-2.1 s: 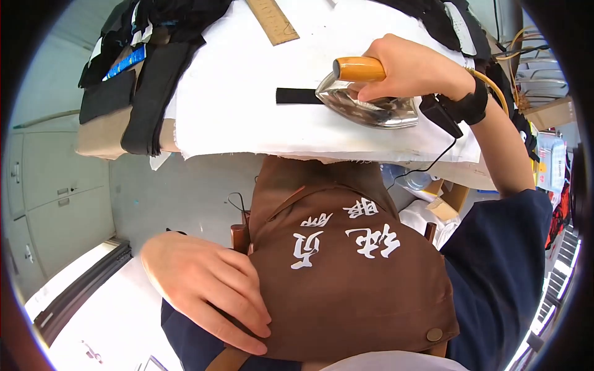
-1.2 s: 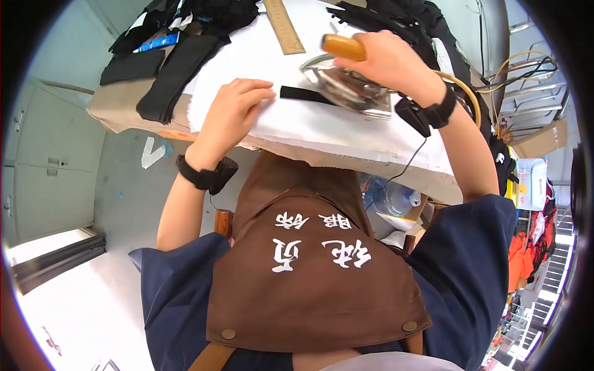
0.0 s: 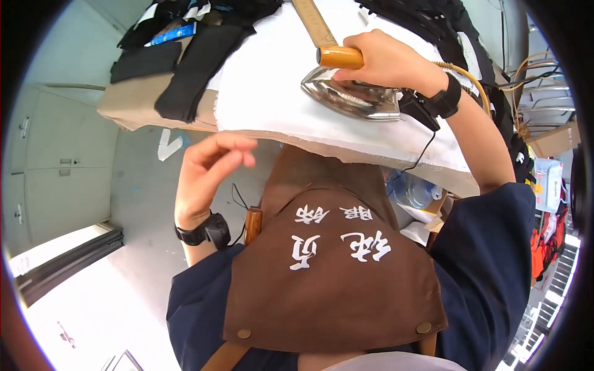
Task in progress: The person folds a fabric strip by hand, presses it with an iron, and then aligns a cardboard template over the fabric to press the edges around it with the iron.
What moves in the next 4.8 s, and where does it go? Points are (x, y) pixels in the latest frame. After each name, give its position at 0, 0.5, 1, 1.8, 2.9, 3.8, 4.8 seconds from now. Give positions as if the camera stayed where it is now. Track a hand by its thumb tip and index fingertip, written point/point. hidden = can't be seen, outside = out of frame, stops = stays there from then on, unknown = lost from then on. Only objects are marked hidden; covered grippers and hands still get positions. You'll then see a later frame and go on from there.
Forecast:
steel iron with wooden handle: (353, 90) (404, 70) (446, 97) stops
narrow folded black fabric strip: (354, 96) (354, 96) (380, 102) (392, 116) (294, 211) (387, 234) (393, 31)
left hand: (241, 158)/(252, 145) (309, 83)/(306, 71) (328, 100)/(324, 89) (300, 120)/(306, 117) (144, 210)/(147, 171) (201, 242)/(189, 237) (382, 1)/outside
right hand: (338, 79)/(350, 59) (414, 55)/(415, 38) (441, 72)/(455, 50) (435, 120)/(437, 113) (381, 184)/(371, 164) (453, 183)/(457, 195) (406, 121)/(406, 114)

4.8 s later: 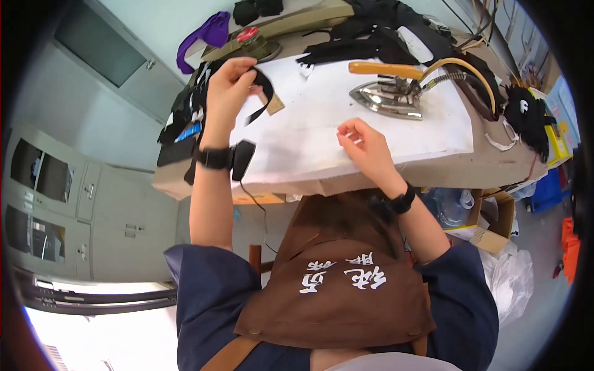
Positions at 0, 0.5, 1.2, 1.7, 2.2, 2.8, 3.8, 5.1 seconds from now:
wide black fabric piece: (178, 151) (178, 151) (178, 151) (157, 166) (230, 134) (301, 145) (303, 157) (303, 157)
brown cardboard template: (270, 100) (270, 100) (270, 100) (270, 100) (270, 100) (270, 100) (294, 149) (305, 146)
left hand: (252, 72)/(255, 62) (310, 46)/(299, 41) (199, 147)/(198, 149) (145, 166)/(152, 160) (190, 134)/(204, 115) (242, 132)/(253, 128) (259, 148)/(250, 139) (276, 157)/(293, 144)
right hand: (340, 138)/(340, 133) (363, 140)/(360, 133) (320, 151)/(313, 144) (212, 146)/(210, 146) (253, 138)/(252, 133) (354, 144)/(341, 138) (333, 130)/(331, 128) (339, 130)/(335, 121)

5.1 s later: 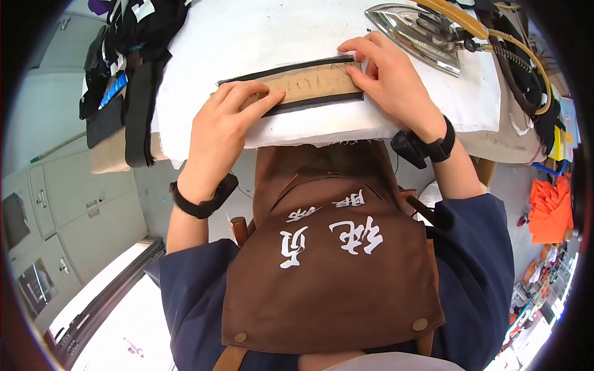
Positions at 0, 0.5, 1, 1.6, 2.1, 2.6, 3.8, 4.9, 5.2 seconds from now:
brown cardboard template: (292, 86) (298, 83) (296, 82) (293, 86) (293, 85) (280, 90) (290, 88) stops
left hand: (251, 112)/(277, 91) (274, 88)/(282, 57) (272, 87)/(288, 68) (287, 99)/(289, 74) (285, 96)/(285, 70) (273, 105)/(268, 78) (244, 114)/(263, 70) (257, 112)/(282, 78) (255, 112)/(282, 75)
right hand: (351, 69)/(345, 53) (349, 59)/(339, 51) (348, 62)/(335, 59) (349, 91)/(339, 72) (347, 87)/(336, 66) (349, 91)/(339, 72) (351, 91)/(346, 78) (405, 55)/(388, 38) (407, 2)/outside

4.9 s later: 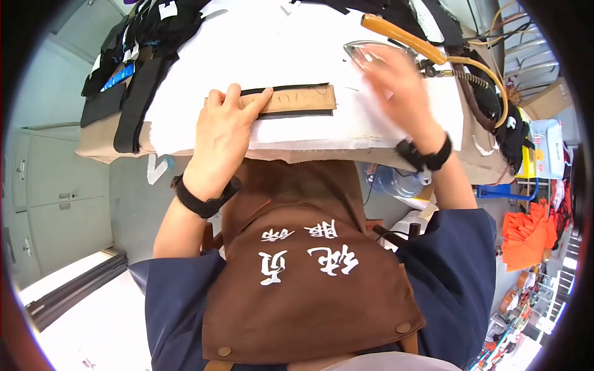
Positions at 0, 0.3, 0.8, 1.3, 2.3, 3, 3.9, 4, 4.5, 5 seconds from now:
steel iron with wooden handle: (394, 50) (390, 62) (324, 60) (314, 82) (312, 82) (298, 42) (258, 80) (251, 83) (241, 85) (283, 48)
left hand: (242, 116)/(267, 90) (240, 115)/(268, 87) (242, 115)/(266, 90) (244, 121)/(239, 93) (133, 194)/(145, 187) (243, 143)/(233, 115) (241, 144)/(229, 120) (240, 143)/(231, 122) (171, 159)/(166, 155) (211, 128)/(209, 120)
right hand: (371, 77)/(357, 62) (379, 38)/(391, 28) (296, 46)/(317, 29) (301, 69)/(312, 51) (297, 71)/(309, 56) (280, 26)/(302, 12) (236, 66)/(250, 49) (236, 64)/(241, 50) (230, 69)/(242, 56) (265, 23)/(294, 10)

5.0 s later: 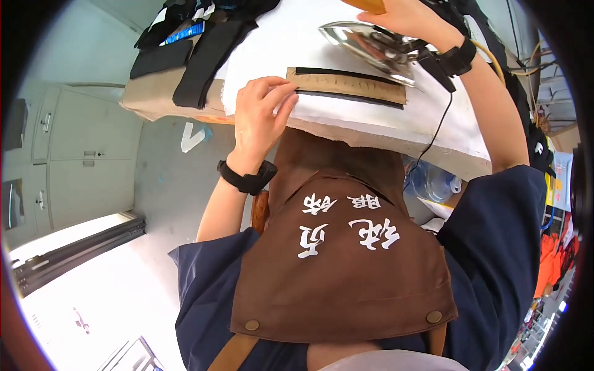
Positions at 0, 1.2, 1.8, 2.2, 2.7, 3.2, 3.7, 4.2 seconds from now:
steel iron with wooden handle: (373, 42) (428, 50) (428, 50) (428, 50) (428, 50) (428, 50) (429, 50) (376, 38)
wide black fabric piece: (349, 96) (349, 96) (349, 96) (349, 96) (328, 91) (329, 93) (350, 96) (350, 96)
brown cardboard template: (346, 85) (342, 86) (340, 84) (341, 85) (333, 81) (330, 83) (347, 86) (347, 86)
left hand: (295, 96)/(296, 88) (310, 110)/(318, 95) unknown
right hand: (362, 16)/(384, 11) (336, 90)/(338, 82) (333, 88)/(337, 80) (336, 88)/(340, 80) (341, 83)/(338, 63) (340, 93)/(339, 72) (433, 30)/(448, 27) (366, 20)/(388, 13)

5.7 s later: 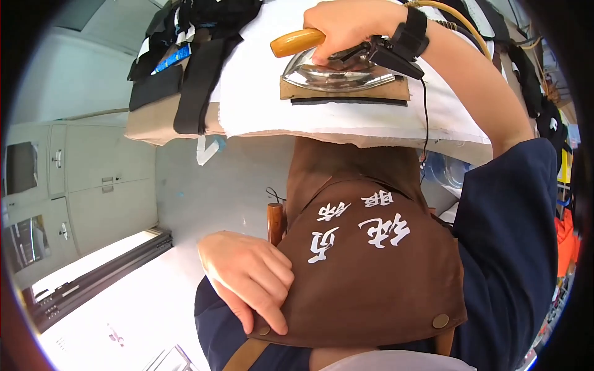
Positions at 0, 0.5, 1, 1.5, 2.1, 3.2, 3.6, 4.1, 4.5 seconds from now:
steel iron with wooden handle: (338, 65) (357, 43) (447, 50) (445, 45) (445, 45) (445, 45) (445, 45) (445, 45) (439, 45)
wide black fabric piece: (349, 100) (349, 100) (358, 96) (369, 75) (318, 79) (342, 84) (349, 83) stops
brown cardboard template: (344, 92) (344, 92) (356, 85) (367, 71) (317, 78) (335, 77) (341, 77) (330, 78) (330, 78)
left hand: (252, 335)/(286, 326) (314, 260)/(338, 240) (388, 82)/(385, 64) (405, 68)/(400, 59) (283, 88)/(269, 63) (327, 70)/(339, 63) (339, 88)/(340, 75) (341, 88)/(348, 66) (342, 88)/(349, 67)
right hand: (319, 61)/(327, 46) (355, 20)/(358, 1) (434, 25)/(437, 4) (478, 65)/(478, 47) (421, 86)/(419, 73) (376, 71)/(377, 71) (373, 86)/(370, 68) (383, 81)/(383, 66) (417, 18)/(433, 9)

